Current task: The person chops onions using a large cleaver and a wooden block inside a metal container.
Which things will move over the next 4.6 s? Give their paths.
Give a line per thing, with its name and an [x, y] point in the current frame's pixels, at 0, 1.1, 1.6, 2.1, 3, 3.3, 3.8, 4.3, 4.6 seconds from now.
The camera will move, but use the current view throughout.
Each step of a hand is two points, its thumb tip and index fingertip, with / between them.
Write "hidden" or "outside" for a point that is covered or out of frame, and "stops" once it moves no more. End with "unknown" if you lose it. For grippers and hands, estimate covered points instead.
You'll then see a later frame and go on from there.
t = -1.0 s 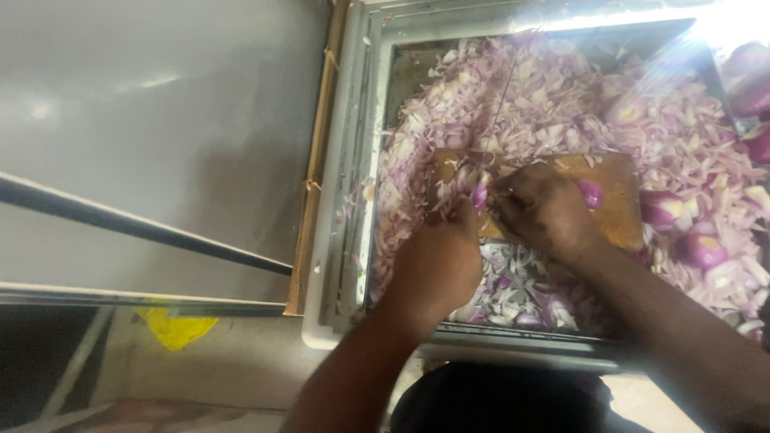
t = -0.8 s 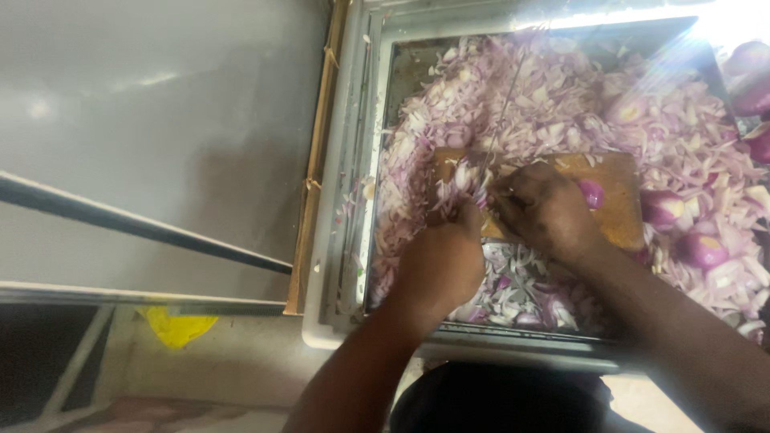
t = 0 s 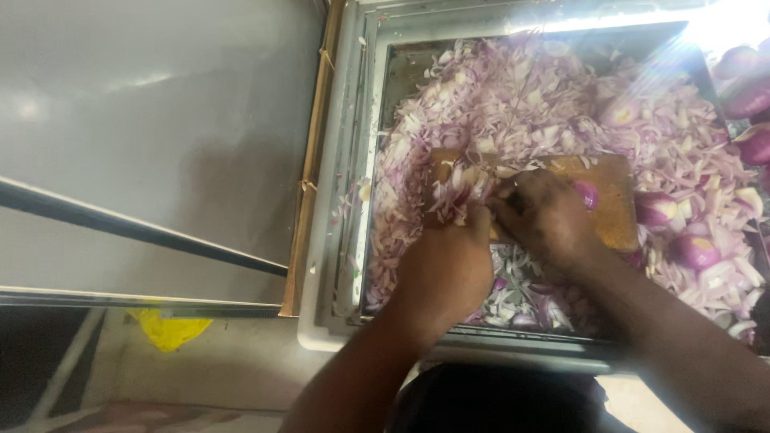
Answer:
large cleaver with blue handle: [497, 150] [498, 141] [504, 139] [501, 140] [515, 137] [512, 138] [482, 121] [505, 145] [479, 122]
red onion half: [585, 195] [500, 187] [492, 193] [491, 196] [500, 194] [497, 193] [498, 190] [487, 190] [489, 189]
left hand: [476, 244]/[472, 210] [466, 252]/[457, 213] [472, 244]/[462, 201] [478, 245]/[475, 198] [482, 253]/[474, 209] [485, 242]/[480, 199] [469, 244]/[454, 188] [482, 252]/[476, 205] [461, 242]/[446, 196]
right hand: [492, 205]/[502, 191] [507, 200]/[507, 184] [504, 206]/[504, 190] [505, 206]/[506, 193] [521, 213]/[517, 196] [511, 204]/[521, 189] [506, 210]/[503, 192] [502, 205]/[519, 196] [504, 206]/[503, 180]

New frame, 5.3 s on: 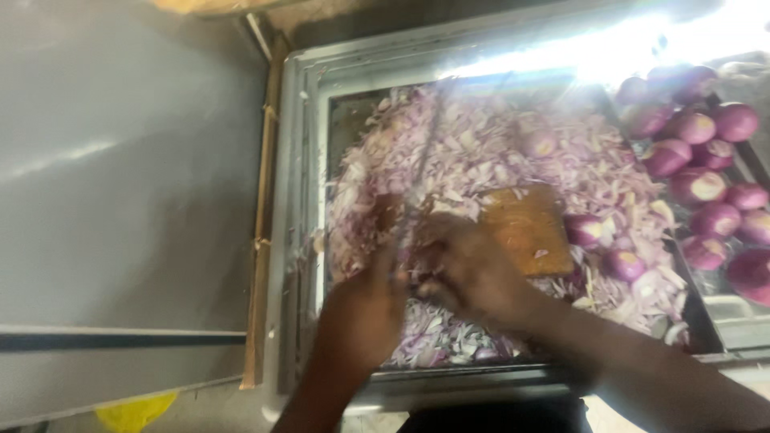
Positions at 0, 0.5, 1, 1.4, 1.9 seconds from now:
large cleaver with blue handle: [419, 178] [412, 195] [386, 210] [414, 205] [424, 197]
whole peeled pale onion: [540, 143] [494, 181] [454, 214] [426, 241] [423, 247]
left hand: [397, 287]/[386, 235] [399, 337]/[386, 299] [384, 308]/[366, 276] [401, 339]/[389, 299] [407, 337]/[401, 333]
right hand: [425, 279]/[420, 254] [530, 126]/[532, 123] [461, 198]/[460, 192] [443, 254]/[437, 223] [440, 258]/[441, 243]

